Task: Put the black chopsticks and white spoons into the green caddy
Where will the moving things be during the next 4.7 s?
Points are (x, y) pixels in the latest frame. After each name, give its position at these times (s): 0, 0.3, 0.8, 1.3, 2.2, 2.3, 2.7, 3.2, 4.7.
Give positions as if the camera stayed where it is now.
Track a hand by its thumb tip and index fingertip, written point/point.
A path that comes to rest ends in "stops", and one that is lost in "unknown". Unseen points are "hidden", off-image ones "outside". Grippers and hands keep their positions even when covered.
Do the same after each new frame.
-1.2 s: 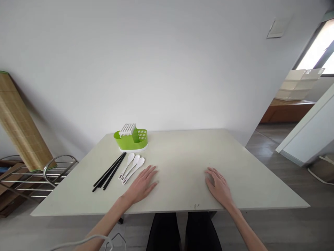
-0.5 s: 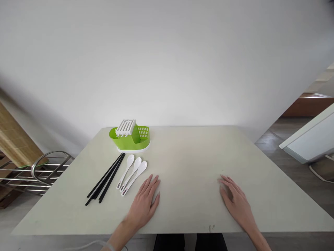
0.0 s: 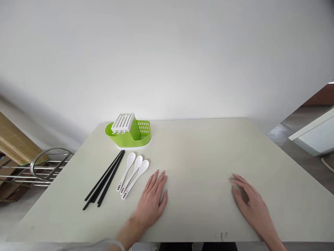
green utensil caddy: (129, 133) (129, 133) (129, 133) (129, 133) (134, 133) (135, 132) (156, 128) (192, 129) (193, 130)
pair of black chopsticks: (105, 180) (105, 180) (105, 180) (105, 180) (105, 180) (105, 180) (105, 180) hidden (105, 165)
left hand: (166, 193)/(170, 176) (167, 192)/(171, 175) (167, 191)/(172, 175) (165, 198)/(172, 183) (125, 134)/(122, 122) (127, 132)/(124, 121) (157, 128)/(153, 117) (201, 130)/(195, 113) (100, 181)/(100, 181)

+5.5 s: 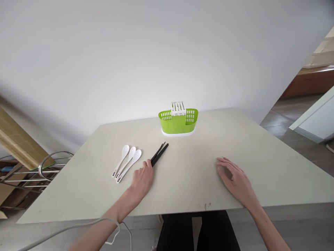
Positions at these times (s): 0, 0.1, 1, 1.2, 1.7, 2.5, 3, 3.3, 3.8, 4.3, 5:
pair of black chopsticks: (157, 157) (156, 158) (152, 165) stops
white spoon: (122, 160) (122, 160) (124, 154) (129, 154) (154, 147) (191, 152) (186, 159) stops
two white spoons: (128, 164) (128, 164) (132, 158) (135, 155) (156, 145) (193, 157) (187, 164) stops
right hand: (219, 169)/(215, 166) (219, 169)/(215, 166) (219, 169)/(216, 167) (219, 170)/(216, 167) (219, 169)/(215, 166) (220, 166)/(215, 164) (220, 166)/(216, 165) (220, 167)/(216, 165) (219, 167)/(215, 166) (219, 167)/(215, 165) (211, 156)/(208, 149)

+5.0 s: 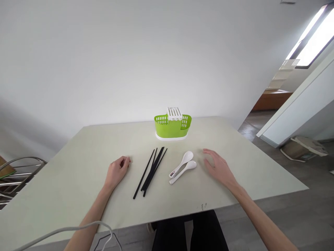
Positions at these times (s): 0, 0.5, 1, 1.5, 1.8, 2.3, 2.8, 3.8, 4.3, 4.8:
pair of black chopsticks: (144, 174) (144, 174) (144, 174) (144, 174) (144, 174) (143, 170) (137, 171) (140, 145) (139, 106) (159, 107)
left hand: (130, 158)/(130, 164) (129, 158)/(129, 165) (129, 158)/(129, 164) (134, 160)/(132, 167) (151, 159)/(147, 162) (148, 162)/(145, 165) (142, 164)/(141, 164) (137, 149)/(137, 152) (144, 105)/(138, 109) (162, 106)/(157, 106)
right hand: (206, 159)/(202, 153) (186, 139)/(183, 127) (192, 143)/(186, 133) (200, 153)/(202, 142) (208, 159)/(209, 153) (209, 160)/(207, 155) stops

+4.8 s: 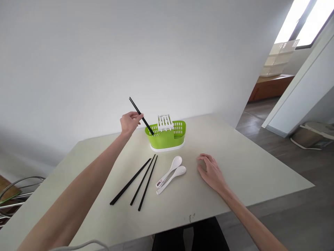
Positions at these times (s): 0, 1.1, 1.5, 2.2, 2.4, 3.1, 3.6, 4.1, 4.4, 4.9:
pair of black chopsticks: (142, 117) (148, 123) stops
pair of black chopsticks: (131, 181) (131, 181) (130, 182) (106, 183) (100, 186) (127, 193) (125, 189) (106, 136) (118, 123) (142, 122)
left hand: (144, 116)/(140, 116) (139, 137)/(136, 140) (137, 180)/(134, 178) (113, 185)/(116, 183) (118, 183)/(119, 178) (143, 178)/(146, 173) (135, 169)/(139, 169) (103, 132)/(103, 132) (118, 119)/(117, 121) (144, 120)/(142, 122)
right hand: (200, 165)/(198, 161) (200, 165)/(197, 161) (200, 167)/(198, 162) (201, 166)/(198, 161) (190, 169)/(187, 162) (153, 199)/(148, 203) (157, 193)/(152, 197) (204, 164)/(205, 156) (210, 168)/(216, 158) (208, 169)/(213, 160)

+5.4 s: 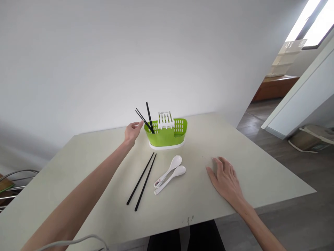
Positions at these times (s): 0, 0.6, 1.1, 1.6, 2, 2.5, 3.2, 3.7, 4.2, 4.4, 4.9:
pair of black chopsticks: (143, 181) (143, 181) (136, 172) (137, 172) (143, 176) (144, 180) (146, 181) (118, 128) (136, 121) (140, 121) (143, 122)
left hand: (144, 123)/(140, 125) (145, 173)/(142, 172) (132, 178)/(134, 179) (134, 167)/(137, 166) (143, 176)/(147, 174) (137, 175)/(142, 173) (138, 172)/(142, 173) (108, 123)/(108, 125) (135, 117)/(133, 120) (141, 119)/(138, 122) (142, 127)/(139, 131)
right hand: (209, 169)/(213, 160) (210, 170)/(214, 162) (211, 171)/(214, 163) (173, 193)/(168, 187) (153, 200)/(148, 199) (159, 204)/(153, 202) (164, 206)/(157, 204) (212, 179)/(209, 175) stops

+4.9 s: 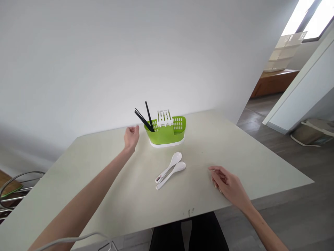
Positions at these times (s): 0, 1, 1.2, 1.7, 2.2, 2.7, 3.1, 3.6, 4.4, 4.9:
white spoon: (170, 166) (160, 159) (150, 163) (155, 167) (180, 164) (156, 153) (132, 124) (148, 125) stops
left hand: (142, 126)/(139, 130) (159, 164)/(156, 171) (153, 163)/(151, 171) (157, 167)/(161, 176) (165, 172)/(160, 170) (135, 153)/(146, 151) (115, 127)/(123, 123) (130, 126)/(146, 124) (133, 140)/(140, 130) (125, 165)/(127, 161)
right hand: (211, 171)/(208, 171) (206, 171)/(205, 167) (193, 165)/(198, 154) (160, 169)/(157, 169) (176, 162)/(171, 169) (183, 171)/(180, 164) (212, 165)/(207, 164) (210, 165)/(206, 164) (209, 166)/(206, 166) (198, 165)/(202, 164)

